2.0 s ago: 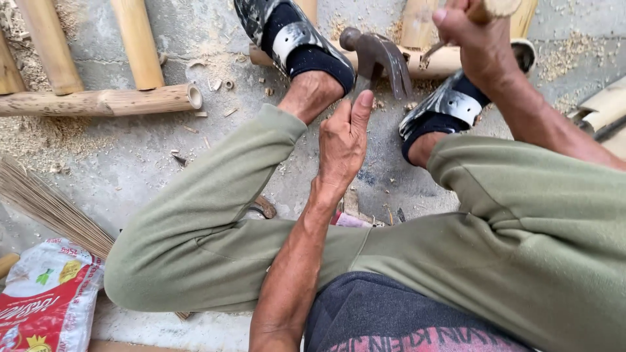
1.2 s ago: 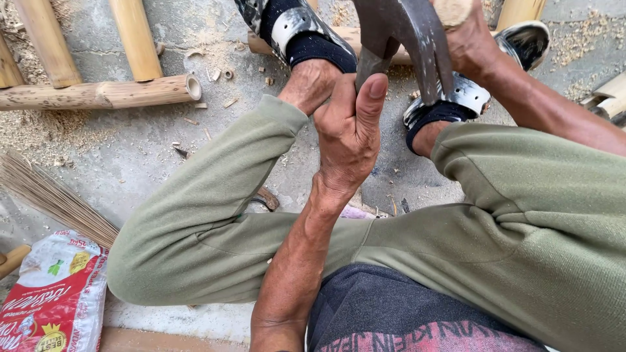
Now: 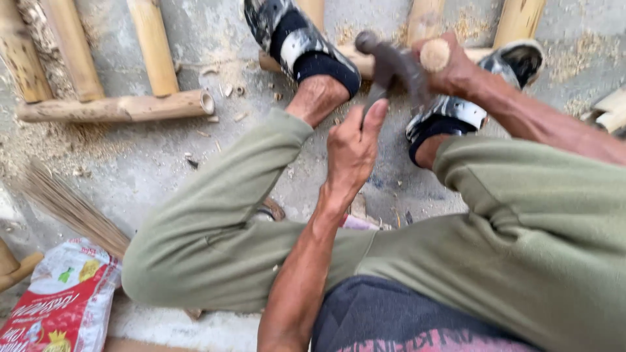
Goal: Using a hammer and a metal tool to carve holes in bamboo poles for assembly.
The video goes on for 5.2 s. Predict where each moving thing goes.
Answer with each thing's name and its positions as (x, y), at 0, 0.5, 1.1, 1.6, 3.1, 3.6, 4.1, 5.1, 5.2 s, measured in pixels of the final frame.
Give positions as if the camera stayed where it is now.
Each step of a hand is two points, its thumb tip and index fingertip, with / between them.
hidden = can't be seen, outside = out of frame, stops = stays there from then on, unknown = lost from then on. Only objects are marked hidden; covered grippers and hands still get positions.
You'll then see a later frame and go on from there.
claw hammer: (381, 83) (359, 80) (368, 83) (374, 80) (387, 81) (386, 82) (382, 79) outside (462, 1)
wooden-handled chisel: (433, 59) (465, 20) (458, 22) (453, 27) (447, 32) (453, 35) (456, 30) hidden hidden
left hand: (384, 109)/(370, 127) (355, 102)/(356, 129) (367, 105)/(361, 132) (375, 97)/(366, 126) (384, 102)/(368, 130) (383, 101)/(366, 130) (381, 99)/(366, 126) (487, 6)/(451, 13) (474, 20)/(447, 19)
right hand: (412, 72)/(412, 55) outside/(472, 11) (441, 9)/(442, 33) (436, 13)/(438, 37) (446, 7)/(444, 22) outside/(453, 8) outside/(461, 22) (457, 16)/(444, 36) (449, 14)/(441, 37)

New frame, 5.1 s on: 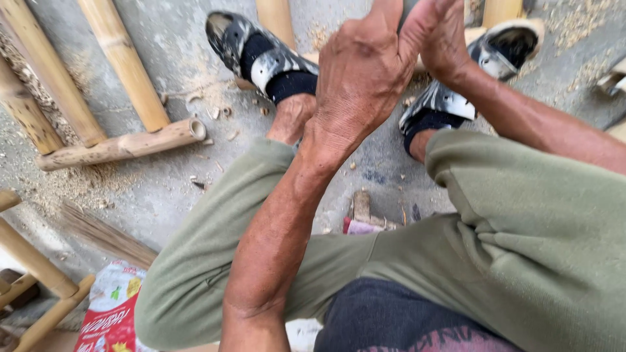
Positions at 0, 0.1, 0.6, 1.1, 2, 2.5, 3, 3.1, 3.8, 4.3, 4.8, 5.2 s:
claw hammer: (408, 10) (407, 15) (408, 1) (452, 10) (378, 56) (379, 55) (391, 48) (405, 42) (422, 48) (436, 45) (357, 108) (356, 109)
wooden-handled chisel: hidden hidden (434, 31) (438, 28) (445, 21) (441, 24) (452, 26) (441, 32) hidden hidden (446, 34) (442, 35)
left hand: (431, 21)/(403, 24) (419, 38)/(399, 31) (404, 33)/(376, 65) (451, 40)/(401, 56) (374, 79)/(358, 112) (375, 80)/(357, 114) (386, 75)/(364, 108) (403, 67)/(375, 100) (430, 72)/(386, 92) (411, 97)/(399, 98) (355, 131)/(347, 156) (351, 131)/(344, 157)
right hand: (427, 10)/(423, 27) (419, 8)/(420, 27) outside/(432, 23) (419, 21)/(414, 34) (412, 17)/(398, 21) (414, 13)/(417, 40) (414, 39)/(415, 48) (413, 34)/(416, 47) (398, 49)/(403, 48) (418, 31)/(426, 29) (426, 20)/(432, 38) (426, 23)/(425, 43)

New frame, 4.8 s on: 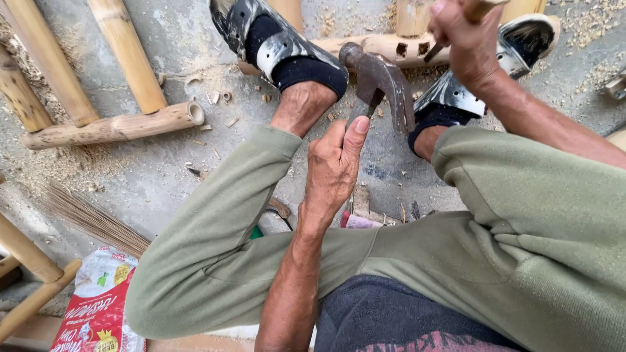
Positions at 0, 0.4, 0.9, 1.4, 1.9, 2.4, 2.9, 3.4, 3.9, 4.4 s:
claw hammer: (366, 98) (364, 100) (363, 99) (370, 99) (399, 96) (358, 90) (369, 93) (375, 91) (393, 95) (411, 95)
wooden-handled chisel: (460, 25) (456, 26) (446, 30) (440, 42) (443, 33) (447, 23) (443, 27) (444, 29) (451, 35) hidden
left hand: (362, 122)/(352, 148) (359, 122)/(349, 148) (358, 122)/(350, 150) (368, 124)/(360, 145) (398, 125)/(378, 139) (360, 115)/(354, 141) (367, 117)/(360, 143) (372, 115)/(363, 140) (388, 115)/(378, 130) (410, 116)/(387, 131)
right hand: (440, 9)/(445, 29) (440, 13)/(438, 34) (426, 23)/(427, 44) (401, 49)/(418, 58) (399, 70)/(408, 72) (424, 6)/(435, 36) (415, 18)/(432, 44) (418, 22)/(434, 46) (402, 56)/(410, 56) (398, 65)/(416, 70)

